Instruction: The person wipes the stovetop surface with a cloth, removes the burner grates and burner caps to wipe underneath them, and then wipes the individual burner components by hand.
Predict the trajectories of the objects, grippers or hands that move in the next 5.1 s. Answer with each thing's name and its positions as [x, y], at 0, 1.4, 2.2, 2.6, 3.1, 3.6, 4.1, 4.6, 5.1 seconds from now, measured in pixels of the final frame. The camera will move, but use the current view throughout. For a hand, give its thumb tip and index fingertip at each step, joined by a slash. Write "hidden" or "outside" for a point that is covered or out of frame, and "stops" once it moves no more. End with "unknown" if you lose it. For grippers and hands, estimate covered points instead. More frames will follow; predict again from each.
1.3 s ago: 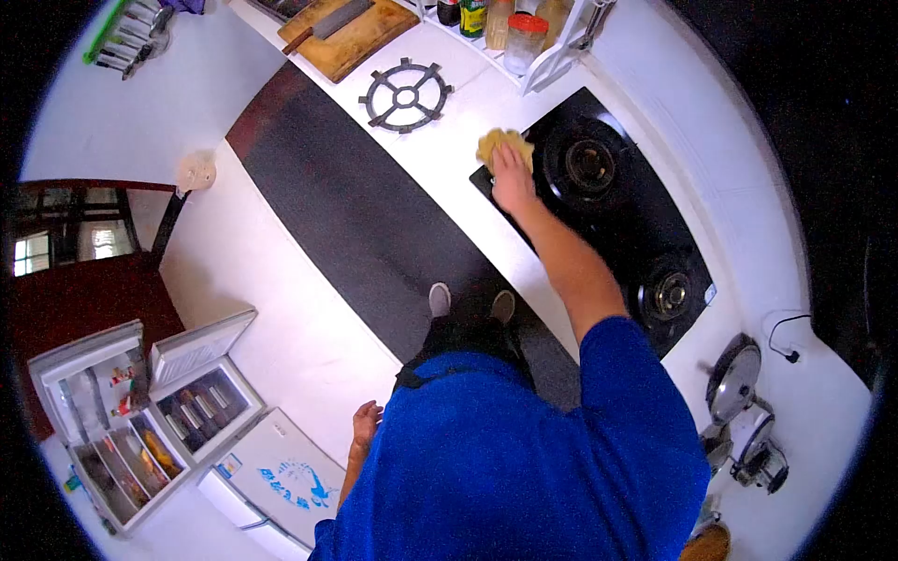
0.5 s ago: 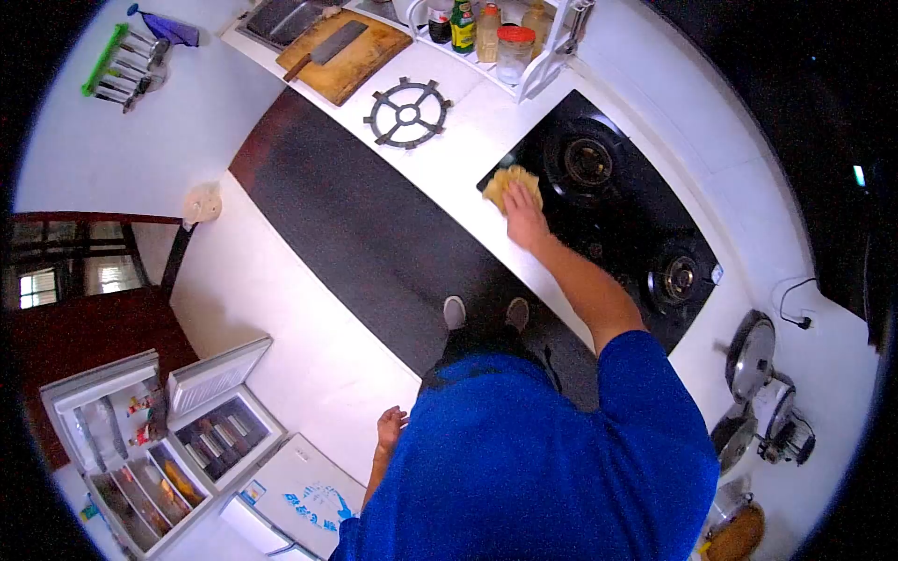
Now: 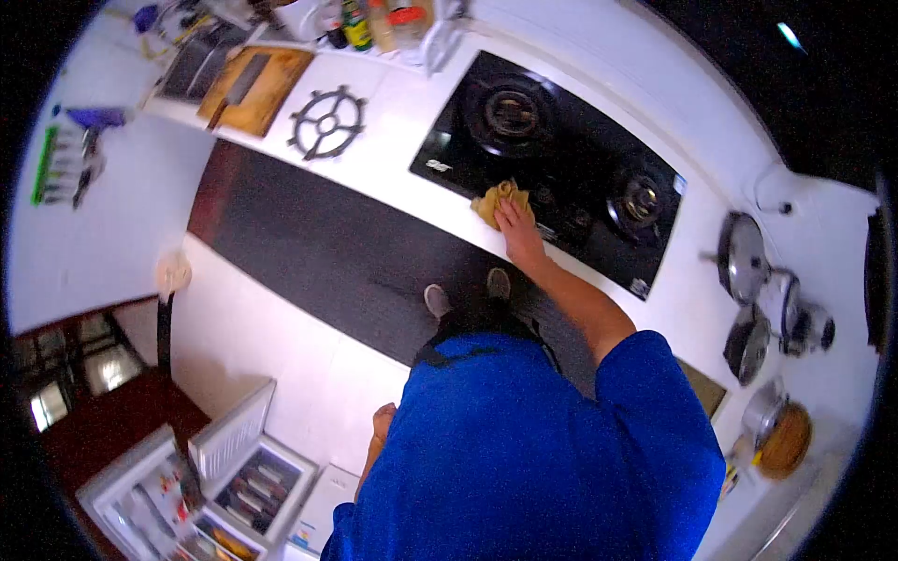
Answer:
yellow cleaning cloth: [500, 202] [644, 291] [494, 273] [658, 321] [708, 245] [710, 209] [671, 329] [703, 311] [671, 338]
left hand: [391, 403]/[398, 413] [396, 334]/[393, 331] [339, 305]/[342, 312] [379, 267]/[380, 270] [430, 353]/[425, 351] [439, 355]/[430, 347] [498, 299]/[493, 293] [487, 289]/[478, 280] [603, 269]/[603, 259]
right hand: [510, 228]/[499, 207] [638, 302]/[648, 289] [505, 269]/[511, 255] [668, 327]/[670, 324] [696, 226]/[709, 224] [691, 206]/[697, 193] [647, 346]/[651, 334] [686, 312]/[692, 308] [665, 352]/[668, 341]

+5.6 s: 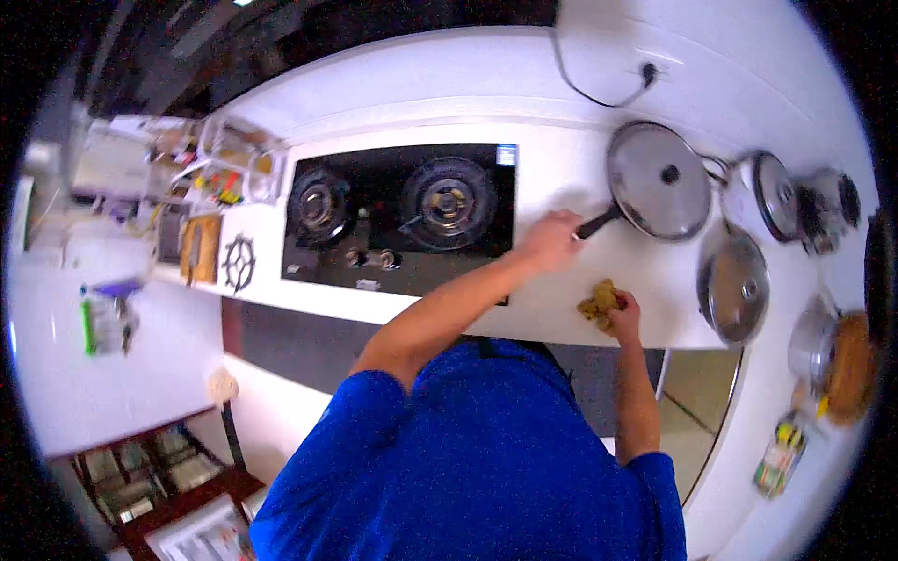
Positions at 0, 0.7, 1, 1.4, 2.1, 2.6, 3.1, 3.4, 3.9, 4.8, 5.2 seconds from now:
yellow cleaning cloth: [602, 304] [600, 305] [599, 306] [587, 303] [584, 297] [584, 297] [584, 297] [584, 297] [584, 297] [584, 297] [611, 295]
black ring-shaped burner grate with four prongs: [319, 205] [319, 205] [319, 205] [319, 205] [320, 205] [257, 233] [263, 291] [265, 290] [269, 304] [270, 300] [272, 340]
round metal burner cap: [317, 203] [317, 203] [317, 203] [317, 203] [317, 203] [317, 203] [315, 205] [301, 197] [384, 162] stops
left hand: [579, 245]/[578, 221] [597, 227]/[598, 215] [488, 258]/[486, 255] [293, 254]/[291, 254] [302, 229]/[301, 231] [243, 262]/[241, 269] [256, 314]/[256, 320] [258, 313]/[259, 319] [264, 328]/[265, 334] [265, 325]/[271, 333] [268, 357]/[277, 365]
right hand: [608, 309]/[610, 291] [607, 308]/[612, 293] [609, 304]/[612, 290] [589, 315]/[600, 296] [353, 243]/[354, 231] [343, 233]/[345, 219] [306, 228]/[298, 189] [291, 215]/[290, 175] [366, 182]/[375, 141] [540, 279]/[562, 266] [599, 298]/[617, 286]

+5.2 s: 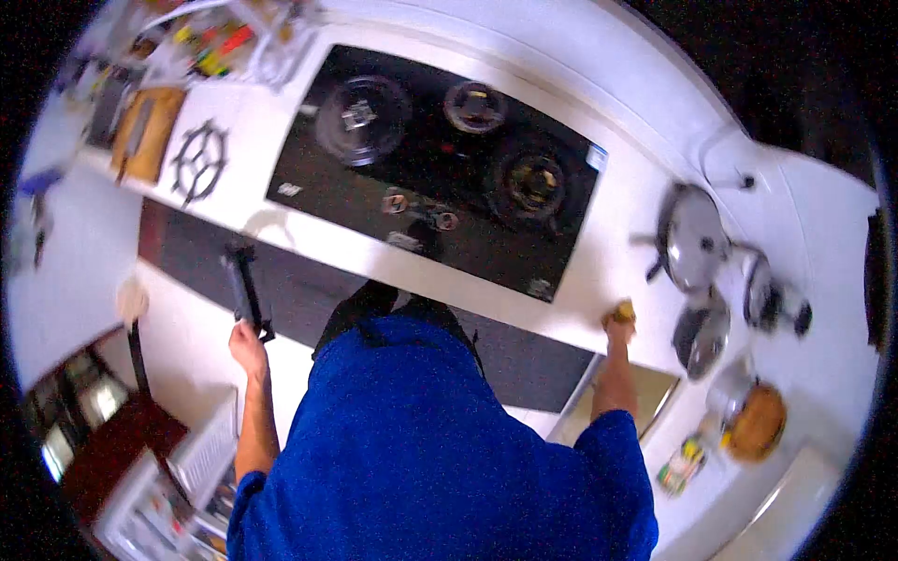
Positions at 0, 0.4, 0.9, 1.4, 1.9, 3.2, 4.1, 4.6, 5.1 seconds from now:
yellow cleaning cloth: [622, 314] [558, 303] [318, 118] [314, 83] [283, 101] [358, 138] [358, 134] [403, 96] [317, 82]
black ring-shaped burner grate with four prongs: [247, 292] [236, 323] [227, 357] [242, 403] [225, 383] [247, 386] [246, 376] [247, 386] [261, 398]
left hand: [242, 318]/[251, 327] [240, 344]/[253, 350] [240, 375]/[249, 385] [256, 423]/[269, 423] [241, 402]/[255, 399] [259, 404]/[270, 404] [264, 394]/[270, 401] [262, 402]/[275, 408] [275, 417]/[289, 420]
right hand: [608, 311]/[624, 306] [550, 304]/[568, 295] [338, 121]/[342, 89] [331, 83]/[330, 71] [303, 105]/[292, 88] [368, 142]/[380, 120] [367, 127]/[380, 112] [409, 76]/[424, 65] [323, 102]/[316, 92]

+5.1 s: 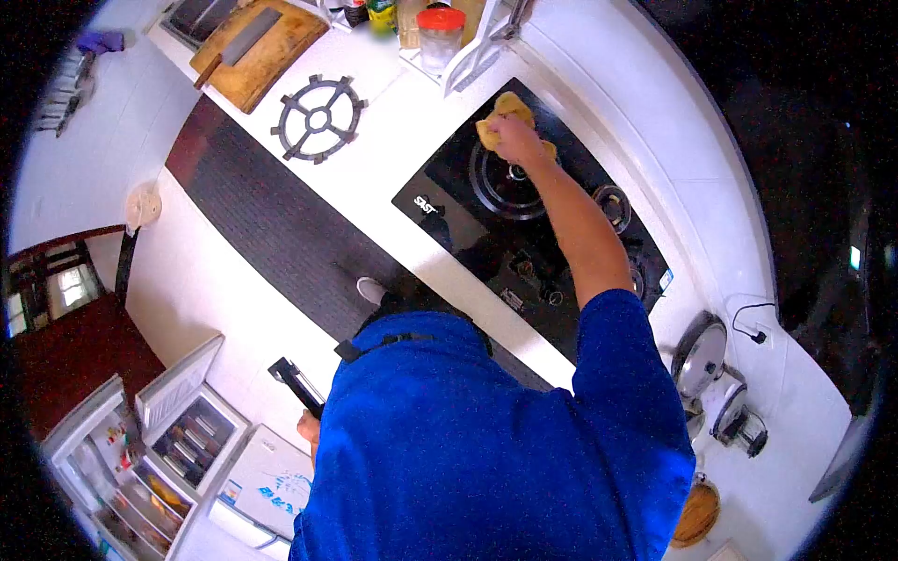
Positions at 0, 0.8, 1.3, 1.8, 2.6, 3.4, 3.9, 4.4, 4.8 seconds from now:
yellow cleaning cloth: [507, 121] [552, 196] [483, 187] [491, 243] [287, 230] [243, 284] [233, 344] [240, 374] [240, 395]
black ring-shaped burner grate with four prongs: [297, 388] [280, 368] [282, 345] [281, 291] [229, 293] [192, 314] [193, 344] [194, 359] [201, 338]
left hand: [302, 407]/[313, 413] [287, 386]/[293, 394] [285, 363]/[299, 371] [277, 332]/[282, 341] [227, 346]/[220, 356] [208, 357]/[192, 342] [196, 378]/[190, 357] [188, 383]/[185, 363] [202, 362]/[200, 347]
right hand: [496, 138]/[492, 124] [540, 195]/[558, 179] [492, 210]/[500, 194] [512, 230]/[483, 219] [287, 252]/[281, 214] [255, 309]/[239, 290] [253, 347]/[234, 347] [257, 372]/[244, 374] [256, 393]/[246, 391]

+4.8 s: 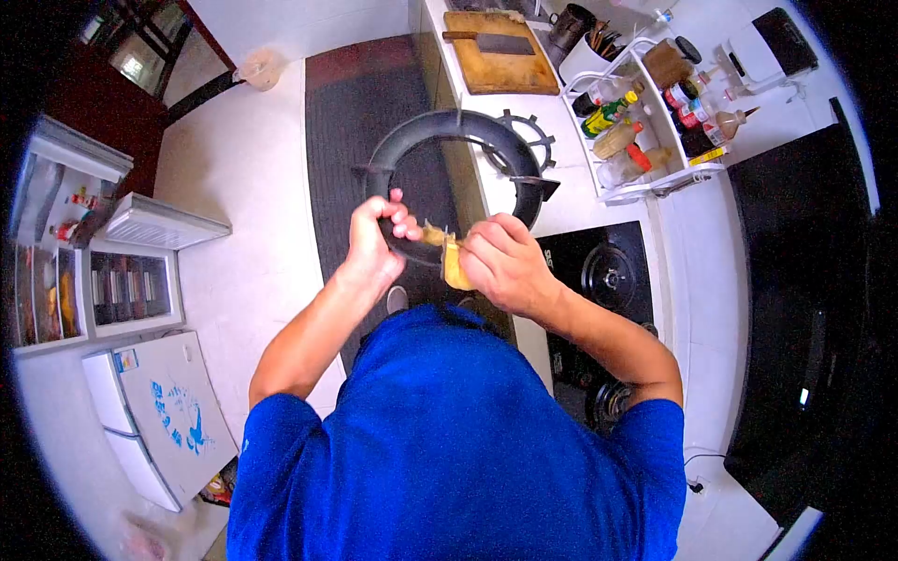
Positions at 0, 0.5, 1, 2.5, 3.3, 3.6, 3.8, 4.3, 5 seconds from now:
yellow cleaning cloth: [452, 257] [486, 241] [482, 226] [474, 196] [511, 180] [512, 175] [471, 206] [491, 230] [543, 213]
black ring-shaped burner grate with four prongs: [455, 188] [446, 187] [453, 177] [415, 177] [386, 176] [389, 187] [407, 197] [422, 238] [450, 223]
left hand: [393, 205]/[395, 194] [354, 132]/[400, 153] [444, 239]/[444, 226] [426, 239]/[421, 240] [378, 240]/[384, 231] [387, 241]/[379, 232] [398, 251]/[383, 244] [403, 264]/[384, 259] [398, 242]/[374, 245]
right hand: [476, 266]/[476, 257] [512, 250]/[509, 234] [502, 236]/[498, 215] [480, 181]/[484, 170] [570, 157]/[531, 140] [557, 176]/[523, 154] [467, 233]/[474, 202] [490, 259]/[487, 218] [526, 230]/[527, 191]

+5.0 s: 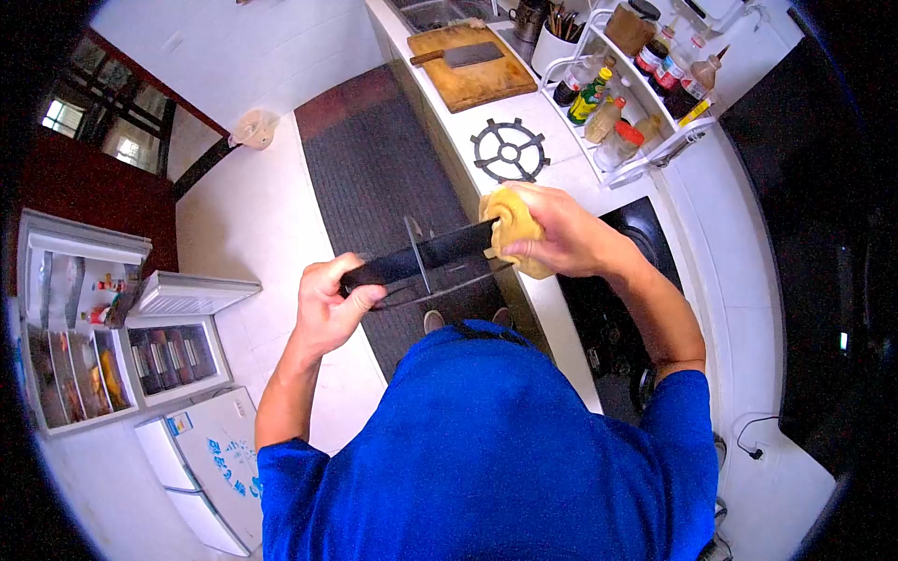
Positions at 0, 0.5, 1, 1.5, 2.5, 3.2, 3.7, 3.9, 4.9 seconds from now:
yellow cleaning cloth: [515, 230] [498, 243] [499, 280] [487, 327] [453, 263] [504, 224] [494, 196] [509, 214] [475, 255]
black ring-shaped burner grate with four prongs: [428, 261] [420, 264] [449, 267] [471, 260] [440, 254] [443, 253] [435, 270] [442, 264] [419, 219]
left hand: [386, 288]/[368, 294] [392, 296]/[377, 298] [412, 324]/[403, 309] [438, 346]/[449, 334] [411, 282]/[414, 281] [411, 299]/[410, 293] [419, 316]/[408, 310] [392, 311]/[398, 293] [448, 291]/[445, 290]
right hand: [501, 250]/[495, 212] [499, 267]/[501, 235] [513, 285]/[503, 268] [483, 347]/[450, 323] [464, 291]/[465, 288] [493, 251]/[497, 239] [507, 198]/[499, 186] [501, 201]/[500, 192] [487, 256]/[479, 239]

